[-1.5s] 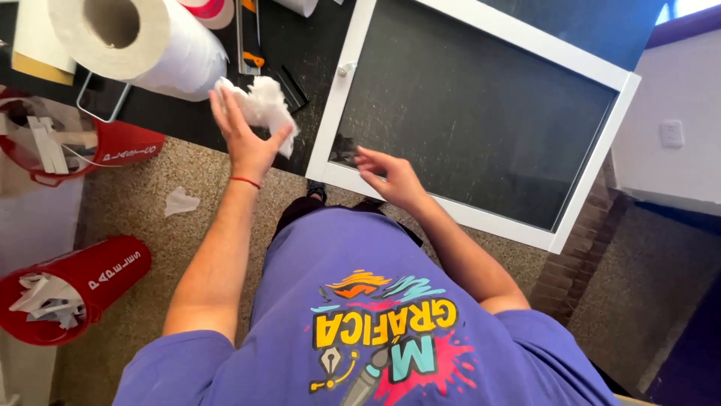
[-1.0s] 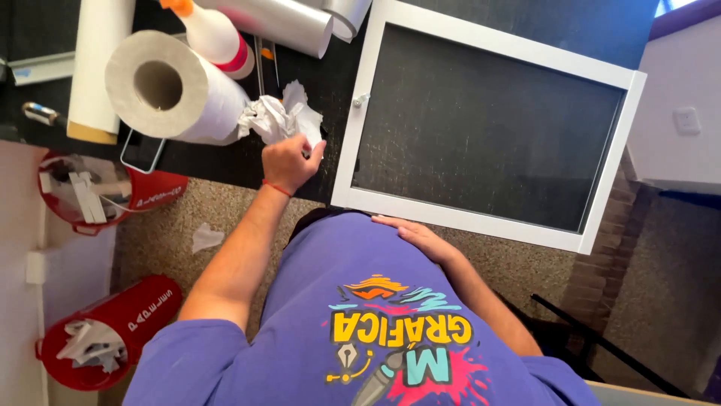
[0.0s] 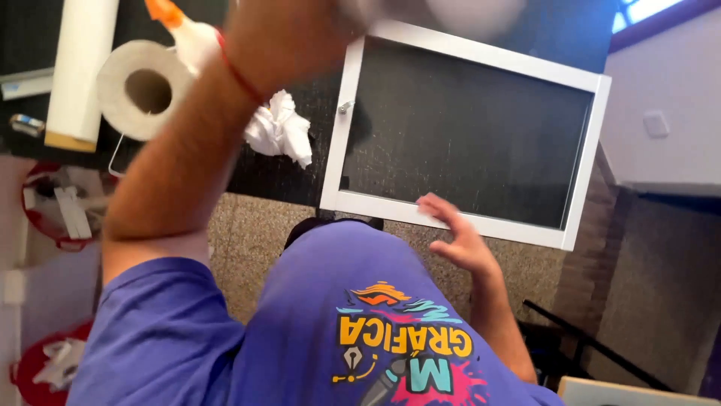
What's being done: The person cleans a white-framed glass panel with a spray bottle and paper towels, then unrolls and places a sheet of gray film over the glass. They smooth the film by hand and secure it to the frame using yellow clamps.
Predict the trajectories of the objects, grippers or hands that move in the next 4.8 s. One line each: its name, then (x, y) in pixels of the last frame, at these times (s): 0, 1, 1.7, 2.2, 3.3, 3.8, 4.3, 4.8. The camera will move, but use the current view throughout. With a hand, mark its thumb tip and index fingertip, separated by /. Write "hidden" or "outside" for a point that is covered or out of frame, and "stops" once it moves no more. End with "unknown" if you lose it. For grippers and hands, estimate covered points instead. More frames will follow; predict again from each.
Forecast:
gray film sheet: (434, 11) outside outside outside outside outside outside outside
left hand: (380, 75)/(377, 38) outside/(135, 332) outside/(115, 353) outside outside outside outside outside
right hand: (432, 245)/(430, 197) outside/(359, 390) (206, 293)/(219, 281) (262, 135)/(231, 146) outside outside outside outside

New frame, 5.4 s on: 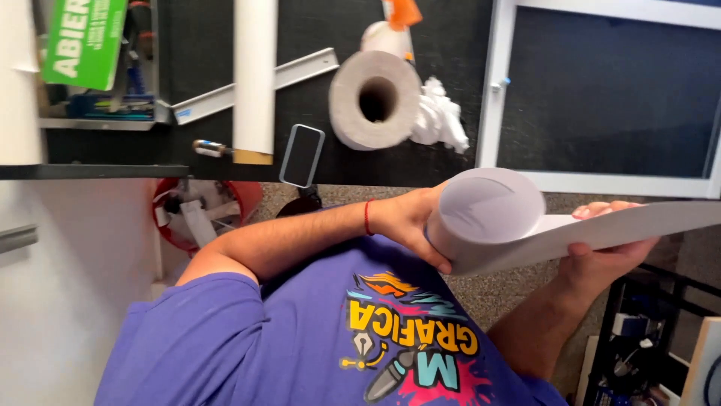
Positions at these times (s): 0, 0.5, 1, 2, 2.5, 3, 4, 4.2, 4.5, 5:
gray film sheet: (535, 226) (606, 243) (623, 226) (574, 98) (571, 100) (564, 106) (572, 105) (574, 103) stops
left hand: (443, 271)/(486, 195) (568, 265)/(591, 220) (655, 179)/(658, 167) (545, 77)/(527, 54) (544, 81)/(537, 43) (593, 65)/(568, 11) (596, 157)/(575, 114) (596, 157)/(570, 112) (589, 140)/(551, 105) (587, 137)/(545, 105)
right hand: (578, 249)/(630, 210) outside outside outside (717, 86)/outside (689, 71)/outside (675, 80)/(702, 34) stops

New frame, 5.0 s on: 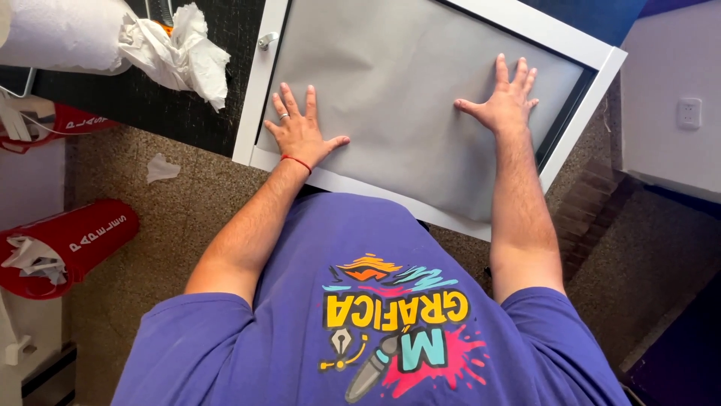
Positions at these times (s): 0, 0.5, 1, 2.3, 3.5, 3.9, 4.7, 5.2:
gray film sheet: (411, 96) (412, 102) (411, 104) (378, 99) (481, 103) stops
left hand: (350, 141)/(309, 87) (368, 80)/(333, 22) (371, 48)/outside (371, 48)/outside (394, 328)/(394, 309) outside outside (370, 403)/(364, 375)
right hand: (455, 105)/(502, 57) (454, 104)/(502, 56) (455, 103)/(502, 56) (449, 163)/(473, 149) (363, 375)/(356, 376) outside outside outside

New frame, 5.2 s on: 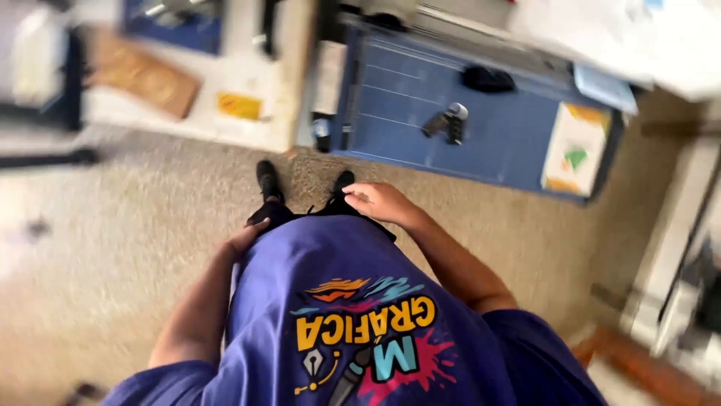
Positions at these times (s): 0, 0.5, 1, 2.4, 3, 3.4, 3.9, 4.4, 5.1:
left hand: (275, 215)/(265, 218) (213, 290)/(215, 292) (180, 347)/(190, 346) outside outside outside outside outside outside
right hand: (346, 199)/(345, 191) (226, 255)/(225, 241) (103, 313)/(93, 301) outside outside outside outside outside outside

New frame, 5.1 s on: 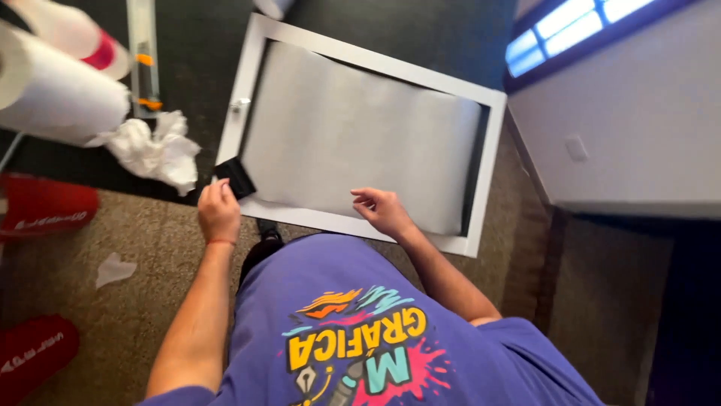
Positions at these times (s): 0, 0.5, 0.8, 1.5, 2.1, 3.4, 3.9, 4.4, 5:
yellow spring clamp: hidden hidden hidden hidden hidden hidden hidden outside (12, 271)
left hand: (226, 186)/(228, 183) (275, 251)/(262, 266) (268, 265)/(259, 261) (36, 270)/(41, 268) outside unknown
right hand: (356, 207)/(352, 193) (365, 247)/(347, 245) (335, 250)/(320, 244) (23, 263)/(27, 256) outside outside outside outside (20, 344)/(112, 295)

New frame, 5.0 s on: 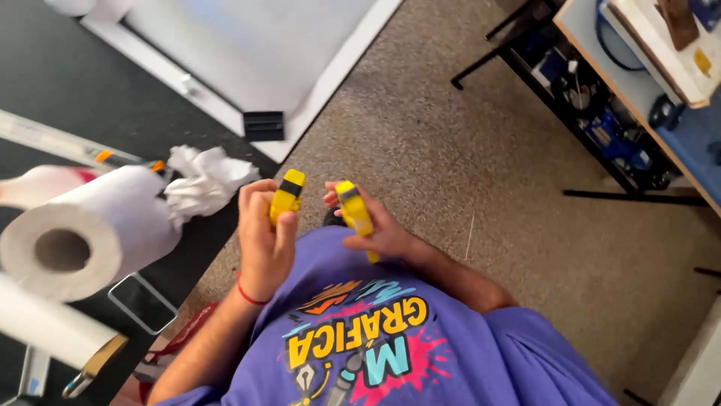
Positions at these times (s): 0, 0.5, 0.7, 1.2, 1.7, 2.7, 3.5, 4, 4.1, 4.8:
yellow spring clamp: (356, 214) (436, 136) (449, 86) outside outside outside outside stops
yellow spring clamp: (286, 197) (391, 132) (429, 67) outside (418, 1) (414, 15) (401, 7) (336, 135) (333, 149) (293, 157)
left hand: (287, 218)/(285, 209) (413, 99)/(413, 100) (475, 55)/(477, 26) outside outside outside outside (286, 114)/(280, 115) (273, 147)/(262, 151) (264, 153)/(264, 153)
right hand: (341, 248)/(332, 186) (424, 152)/(427, 102) (442, 94)/(436, 53) (457, 20)/outside (452, 6)/(456, 3) outside (419, 54)/(393, 46) (340, 158)/(331, 149) (336, 168)/(331, 162) (298, 176)/(305, 173)

